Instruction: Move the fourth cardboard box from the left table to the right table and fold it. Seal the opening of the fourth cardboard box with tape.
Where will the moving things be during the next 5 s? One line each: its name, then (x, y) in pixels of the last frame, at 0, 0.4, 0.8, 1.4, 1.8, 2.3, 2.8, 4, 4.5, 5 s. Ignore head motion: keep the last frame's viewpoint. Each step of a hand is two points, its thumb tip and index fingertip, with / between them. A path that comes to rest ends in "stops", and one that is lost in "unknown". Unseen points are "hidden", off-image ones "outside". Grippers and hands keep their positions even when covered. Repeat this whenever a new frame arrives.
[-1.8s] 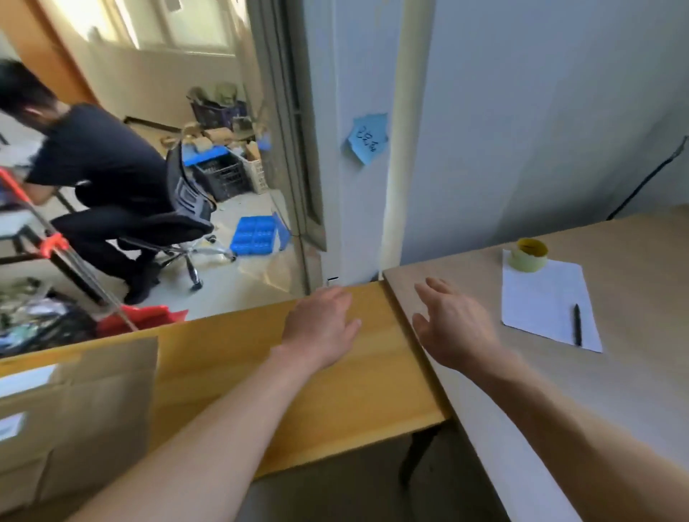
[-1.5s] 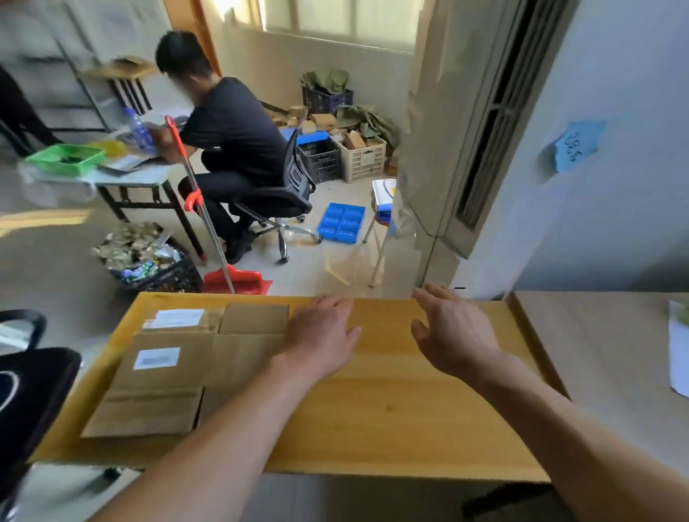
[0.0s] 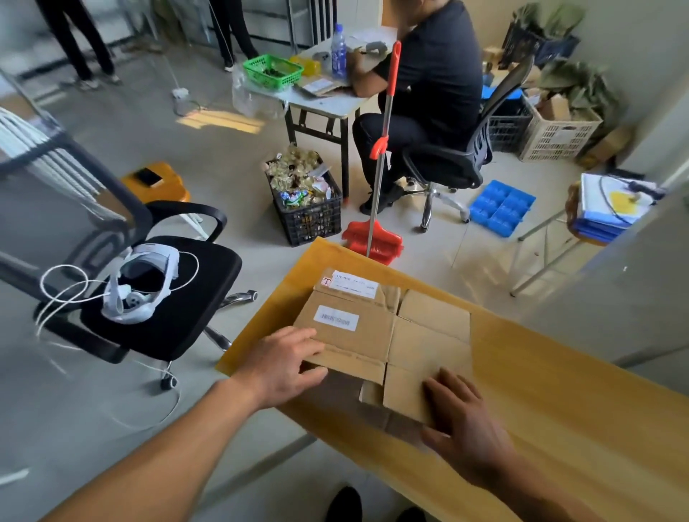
brown cardboard box: (382, 347) (403, 277) (377, 331) (366, 394) (365, 400) (500, 431) hidden hidden hidden hidden
left hand: (329, 366)/(329, 347) (352, 202)/(334, 220) (361, 297)/(344, 252) (349, 342)/(350, 354) (355, 415)/(340, 402) (526, 442)/(515, 383) unknown
right hand: (418, 428)/(423, 372) (501, 250)/(498, 282) (450, 287)/(455, 300) (415, 389)/(412, 392) (408, 412)/(422, 365) (619, 486)/(645, 426) unknown

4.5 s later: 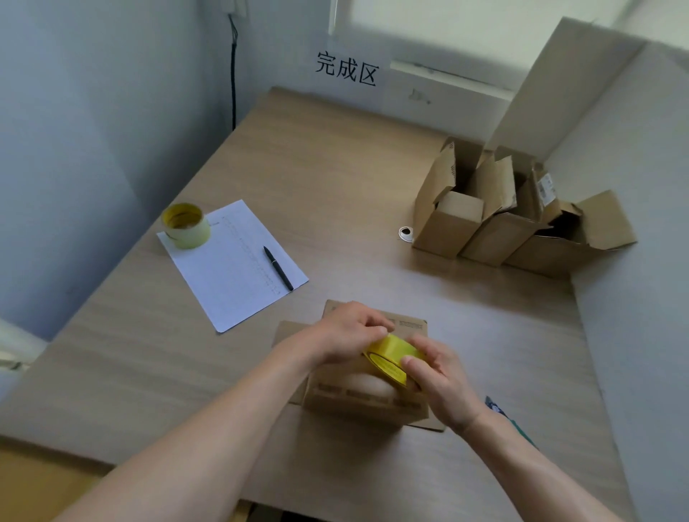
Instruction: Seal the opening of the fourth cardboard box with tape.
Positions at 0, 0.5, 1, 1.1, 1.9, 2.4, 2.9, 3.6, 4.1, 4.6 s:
brown cardboard box: (357, 377) (357, 377) (357, 377) (357, 377) (365, 374) (384, 362) (373, 358) (399, 338) (398, 329) (406, 324)
yellow tape roll: (394, 361) (403, 348) (397, 346) (390, 348) (399, 344) (460, 374) (456, 404) (366, 415) (379, 407) (378, 429)
green utility knife: (508, 419) (508, 419) (508, 419) (508, 419) (508, 419) (508, 419) (508, 419) (508, 419) (508, 419) (480, 405)
left hand: (383, 328)/(393, 326) (365, 317)/(368, 328) (310, 324)/(312, 341) (303, 325)/(306, 341) (333, 324)/(342, 310) (340, 325)/(351, 311) (470, 426)/(442, 361) (365, 360)/(400, 351) (391, 395)/(378, 370) (390, 387)/(394, 393)
right hand: (403, 357)/(400, 364) (397, 364)/(406, 363) (406, 352)/(411, 339) (400, 356)/(407, 342) (395, 356)/(409, 349) (449, 361)/(464, 370) (436, 360)/(438, 337) (406, 387)/(420, 342) (401, 365)/(402, 346) (412, 362)/(409, 339)

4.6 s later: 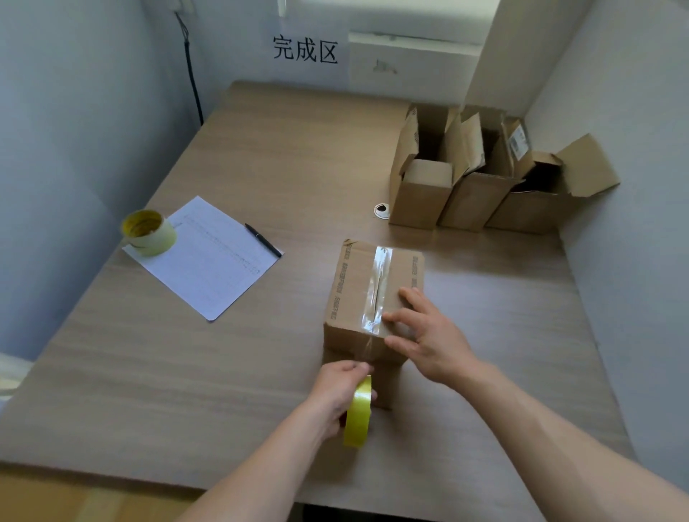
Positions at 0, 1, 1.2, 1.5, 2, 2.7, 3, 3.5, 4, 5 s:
yellow tape roll: (358, 410) (365, 411) (363, 410) (364, 410) (360, 428) (429, 388) (432, 382) (419, 362) (466, 360) (433, 345)
green utility knife: (460, 385) (385, 349) (417, 380) (500, 418) stops
left hand: (368, 367)/(372, 372) (375, 367)/(380, 374) (372, 363)/(376, 370) (371, 364)/(377, 371) (381, 387)/(384, 393) (422, 340)/(438, 334) (414, 350)/(422, 324) (411, 345)/(414, 347) (324, 327)/(325, 342) (360, 327)/(362, 308)
right hand: (386, 339)/(382, 316) (398, 364)/(388, 352) (430, 397)/(415, 374) (433, 355)/(454, 321) (373, 343)/(368, 317) (427, 352)/(420, 330) (414, 345)/(410, 348) (417, 351)/(412, 351) (452, 367)/(447, 341) (434, 340)/(423, 297)

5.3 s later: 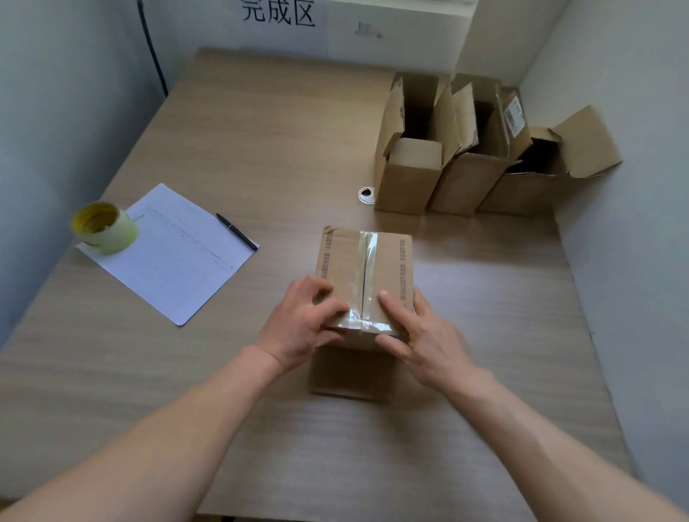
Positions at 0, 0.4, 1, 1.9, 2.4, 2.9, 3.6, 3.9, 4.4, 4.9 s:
brown cardboard box: (364, 296) (367, 292) (365, 294) (372, 304) (387, 303) (387, 307) (387, 303) (395, 293) (380, 299) (352, 364)
yellow tape roll: (418, 355) (415, 365) (424, 362) (410, 397) (411, 396) (418, 405) (419, 394) (418, 384) (412, 389) (441, 303)
left hand: (339, 338)/(340, 308) (362, 314)/(355, 278) (333, 302)/(331, 276) (391, 369)/(381, 374) (406, 366)/(386, 370) (399, 373)/(397, 365) (405, 380)/(401, 363) (398, 373)/(378, 320) (383, 351)/(427, 321) (433, 328)/(425, 290)
right hand: (377, 335)/(382, 291) (384, 345)/(378, 292) (398, 321)/(382, 294) (395, 346)/(384, 308) (397, 329)/(382, 297) (405, 338)/(381, 305) (407, 374)/(382, 304) (405, 354)/(424, 288) (409, 380)/(421, 409) (436, 327)/(440, 325)

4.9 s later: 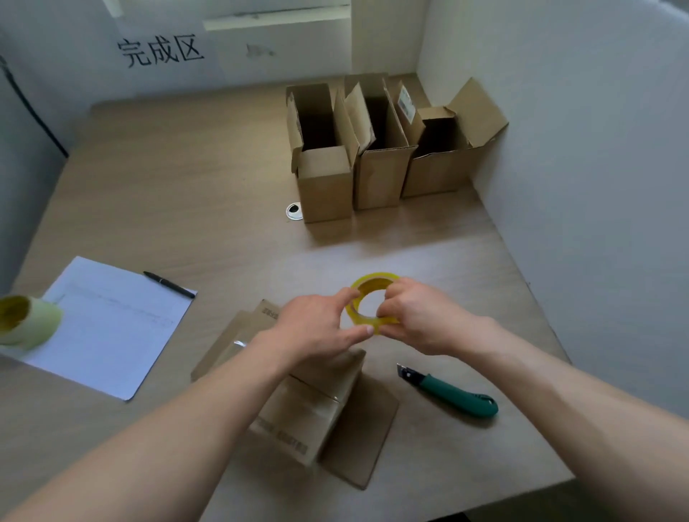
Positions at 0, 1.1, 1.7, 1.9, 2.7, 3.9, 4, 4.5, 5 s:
brown cardboard box: (301, 387) (304, 392) (304, 392) (304, 392) (304, 392) (278, 379) (277, 380) (279, 381) (281, 376)
yellow tape roll: (376, 300) (370, 301) (369, 299) (369, 298) (369, 302) (363, 278) (367, 283) (402, 314) (400, 342)
green utility knife: (450, 393) (435, 388) (409, 365) (411, 359) hidden (430, 373) stops
left hand: (372, 327)/(360, 291) (367, 334)/(358, 321) (370, 331)/(357, 318) (370, 329)/(355, 317) (367, 331)/(355, 319) (357, 361)/(345, 341) (364, 349)/(346, 337) (348, 339)/(349, 328) (343, 436)/(342, 372)
right hand: (375, 325)/(381, 321) (443, 404)/(442, 381) (412, 376)/(401, 354) (414, 370)/(401, 349) (385, 328)/(382, 288) (363, 295)/(365, 293) (366, 297)/(368, 296) (409, 320)/(408, 316) (408, 336)/(402, 328)

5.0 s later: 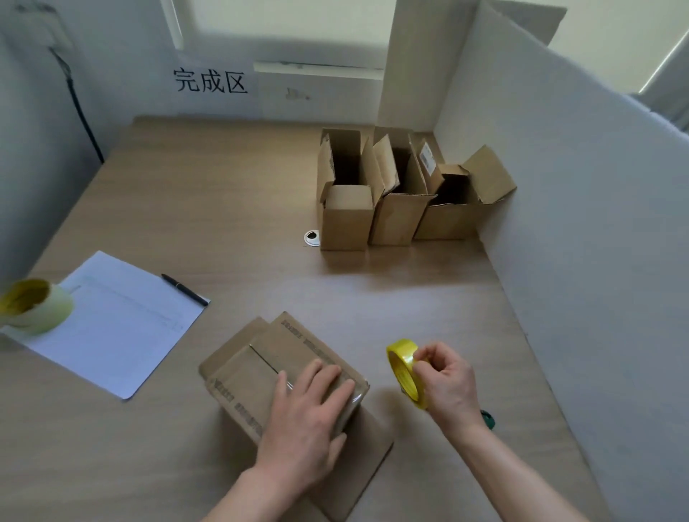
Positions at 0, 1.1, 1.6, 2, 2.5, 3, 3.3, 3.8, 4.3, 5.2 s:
brown cardboard box: (289, 393) (295, 380) (300, 370) (322, 371) (328, 354) (318, 345) (306, 331) (298, 299) (298, 311) (297, 305)
yellow tape roll: (408, 372) (399, 365) (433, 390) (416, 367) (382, 351) (392, 336) (407, 333) (424, 341) (418, 339) (355, 383)
left hand: (343, 462)/(350, 395) (332, 432)/(352, 383) (344, 416)/(337, 355) (332, 404)/(321, 354) (311, 366)/(276, 340) (279, 322)/(273, 307) (355, 364)/(341, 306) (343, 294)/(326, 297) (336, 332)/(324, 316) (340, 359)/(346, 354)
right hand: (416, 367)/(411, 359) (412, 354)/(417, 361) (423, 400)/(432, 389) (412, 378)/(412, 359) (380, 352)/(370, 332) (391, 339)/(384, 313) (409, 338)/(401, 311) (425, 347)/(417, 321) (418, 345)/(411, 316) (355, 380)/(347, 324)

